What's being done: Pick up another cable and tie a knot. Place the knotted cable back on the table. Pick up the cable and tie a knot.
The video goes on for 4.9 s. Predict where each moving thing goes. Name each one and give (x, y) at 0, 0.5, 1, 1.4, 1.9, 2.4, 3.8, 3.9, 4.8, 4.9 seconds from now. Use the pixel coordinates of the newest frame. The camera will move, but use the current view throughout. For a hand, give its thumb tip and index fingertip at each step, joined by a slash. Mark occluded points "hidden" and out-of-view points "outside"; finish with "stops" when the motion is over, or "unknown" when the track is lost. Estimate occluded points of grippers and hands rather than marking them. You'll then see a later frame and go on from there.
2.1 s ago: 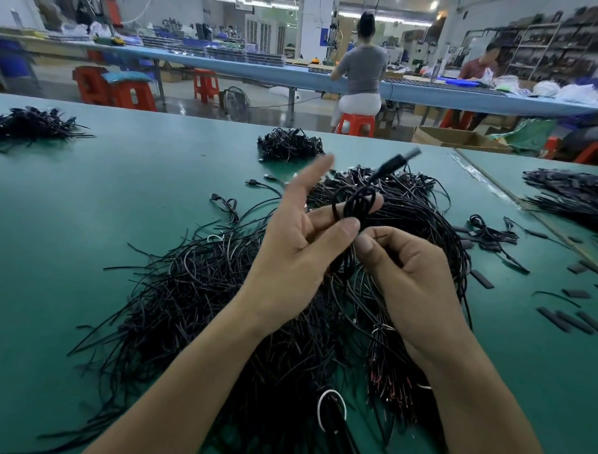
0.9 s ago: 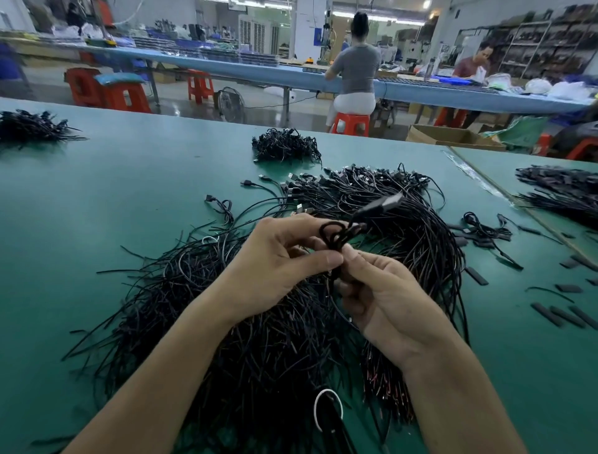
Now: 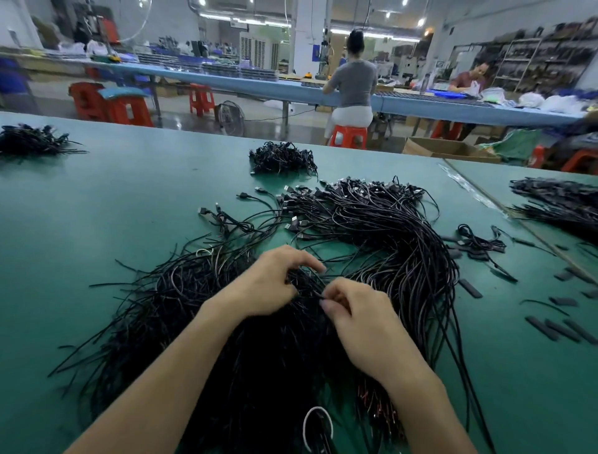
black USB cable: (320, 295) (287, 232) (315, 274) (314, 227) (296, 283) (325, 268) (287, 252) (297, 258) (328, 311) (326, 302)
left hand: (292, 286)/(325, 270) (200, 183)/(206, 220) (316, 269)/(299, 273) (302, 226)/(267, 248) (313, 202)/(320, 243) (329, 236)/(330, 294) (297, 211)/(324, 221) (312, 233)/(328, 253) (343, 242)/(319, 303) (341, 234)/(358, 301)
right hand: (322, 297)/(317, 304) (389, 250)/(395, 275) (313, 298)/(305, 228) (385, 231)/(365, 255) (328, 269)/(324, 283) (332, 260)/(329, 281) (294, 298)/(290, 318) (304, 300)/(307, 319) (340, 258)/(347, 273) (336, 257)/(342, 266)

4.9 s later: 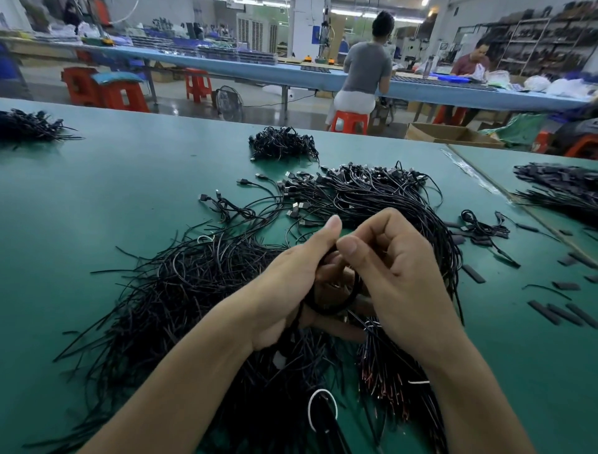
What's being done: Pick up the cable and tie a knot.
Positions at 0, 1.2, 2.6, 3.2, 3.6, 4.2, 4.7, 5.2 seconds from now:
black USB cable: (332, 286) (319, 233) (337, 258) (309, 232) (300, 274) (326, 302) (320, 295) (336, 239)
left hand: (347, 217)/(364, 285) (317, 197)/(335, 260) (326, 214)/(369, 217) (290, 190)/(342, 213) (315, 227)/(305, 271) (353, 370)/(336, 336) (344, 295)/(357, 291) (345, 243)/(352, 231)
right hand: (342, 240)/(348, 250) (360, 240)/(355, 247) (348, 255)/(340, 247) (318, 252)/(310, 253) (304, 272)/(300, 271) (321, 286)/(321, 264) (333, 265)/(333, 271) (348, 238)/(342, 238)

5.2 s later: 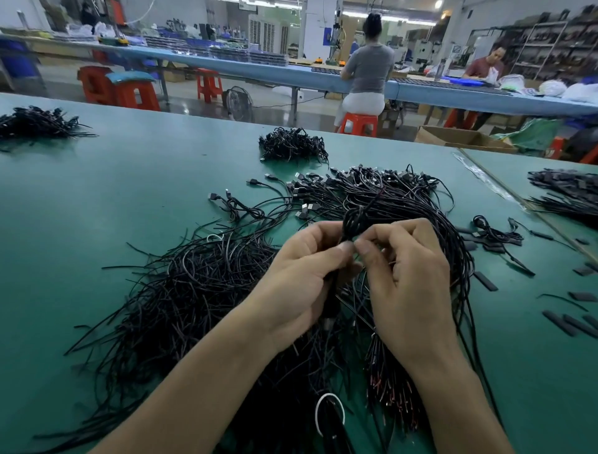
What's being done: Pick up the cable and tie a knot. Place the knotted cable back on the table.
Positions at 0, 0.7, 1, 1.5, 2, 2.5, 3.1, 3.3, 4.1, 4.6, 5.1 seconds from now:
black USB cable: (348, 242) (352, 236) (362, 253) (355, 237) (372, 246) (351, 235) (269, 194) (255, 205) (255, 202) stops
black USB cable: hidden hidden hidden hidden hidden hidden hidden hidden (307, 226) (310, 260) (351, 252)
left hand: (357, 246)/(364, 234) (323, 208)/(361, 199) (383, 251)/(376, 260) (333, 234)/(356, 228) (383, 262)/(352, 240) (331, 224)/(349, 223) (276, 204)/(270, 191) (265, 211)/(255, 187) (255, 183)/(239, 218) (311, 251)/(287, 264) (371, 271)/(316, 305)
right hand: (360, 241)/(354, 241) (349, 243)/(343, 244) (362, 240)/(357, 246) (353, 246)/(348, 251) (373, 234)/(370, 236) (350, 243)/(345, 242) (349, 284)/(346, 276) (342, 296)/(340, 280) (422, 270)/(410, 273) (312, 275)/(353, 179) (408, 223)/(388, 238)

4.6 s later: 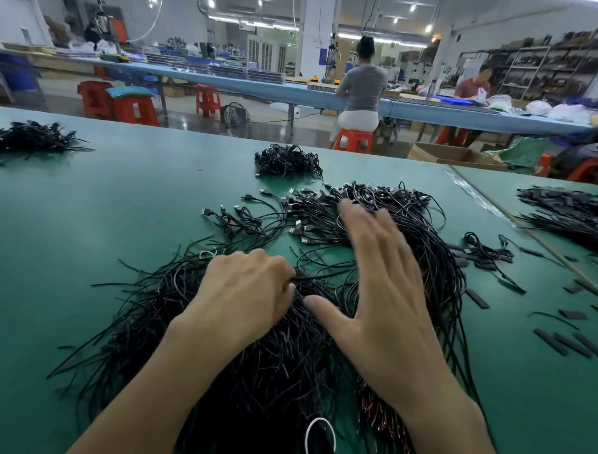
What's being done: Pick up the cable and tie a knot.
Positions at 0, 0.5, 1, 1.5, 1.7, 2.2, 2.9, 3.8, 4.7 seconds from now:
black USB cable: (301, 279) (341, 273) (301, 291) (331, 294) (324, 289) (334, 284) (312, 271) (328, 313) (283, 280)
left hand: (303, 270)/(278, 284) (360, 294)/(306, 327) (281, 185)/(299, 228) (344, 248)/(339, 315) (354, 243)/(327, 315) (336, 244)/(347, 310) (324, 236)/(338, 275) (346, 252)/(348, 302) (267, 207)/(287, 261)
right hand: (303, 296)/(342, 202) (397, 244)/(378, 258) (330, 280)/(320, 298) (336, 272)/(335, 298) (366, 257)/(360, 279) (338, 276)/(337, 296) (316, 303)/(314, 325) (334, 270)/(347, 275) (313, 376)/(324, 374)

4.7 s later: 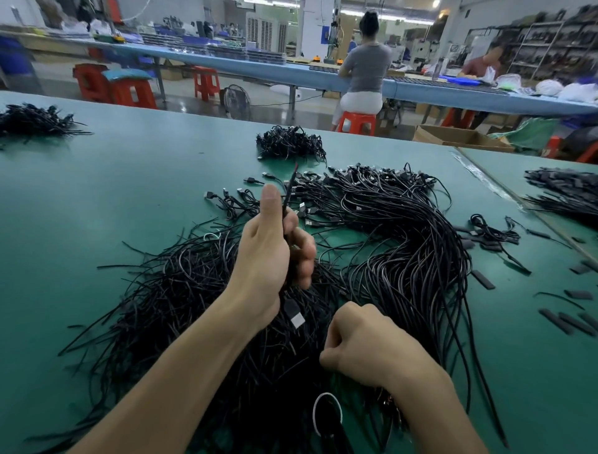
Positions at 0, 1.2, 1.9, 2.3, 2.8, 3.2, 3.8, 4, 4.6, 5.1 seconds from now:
black USB cable: (290, 257) (335, 262) (313, 238) (307, 261) (330, 283) (325, 286) (342, 256) (346, 230) (338, 242) (354, 239)
left hand: (273, 183)/(294, 238) (339, 246)/(362, 236) (297, 191)/(345, 236) (315, 206)/(316, 268) (369, 346)/(370, 310) (358, 325)/(364, 305) (358, 234)/(363, 245) (346, 214)/(359, 235) (358, 237)/(333, 186) (331, 228)/(349, 226)
right hand: (319, 353)/(330, 352) (339, 245)/(332, 243) (333, 259)/(317, 256) (319, 271)/(313, 272) (328, 275)/(319, 252) (330, 269)/(320, 267) (370, 232)/(363, 232) (355, 234)/(352, 237) (347, 232)/(333, 253) (346, 247)/(334, 255)

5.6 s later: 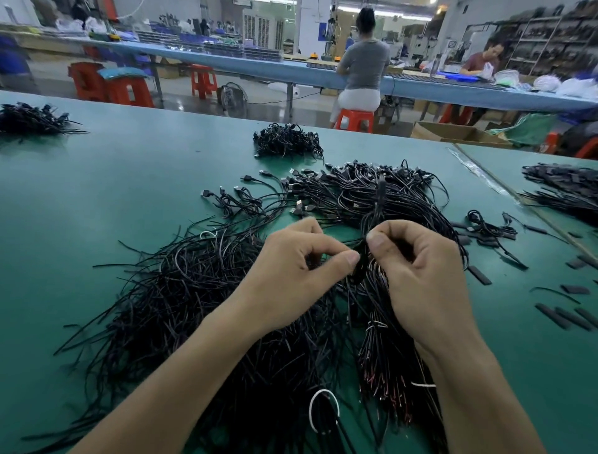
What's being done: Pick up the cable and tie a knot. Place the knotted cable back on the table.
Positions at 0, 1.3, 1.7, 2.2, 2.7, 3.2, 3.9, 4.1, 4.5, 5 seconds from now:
black USB cable: (366, 245) (320, 243) (262, 195) stops
black USB cable: hidden hidden hidden (340, 280) (304, 206) (313, 268) (369, 233) (354, 281) (306, 250) (328, 252)
left hand: (359, 256)/(361, 261) (312, 244)/(333, 239) (256, 222)/(278, 191) (334, 292)/(356, 269) (224, 147)/(209, 186) (318, 239)/(294, 247) (358, 252)/(305, 294) (416, 282)/(358, 346) (300, 207)/(324, 227) (347, 204)/(344, 266)
right hand: (367, 231)/(364, 241) (359, 256)/(353, 258) (352, 287)/(357, 295) (341, 275)/(339, 284) (402, 226)/(411, 252) (323, 281)/(329, 205) (437, 217)/(408, 239) (357, 243)/(347, 259) (326, 270)/(320, 292) (369, 235)/(355, 262)

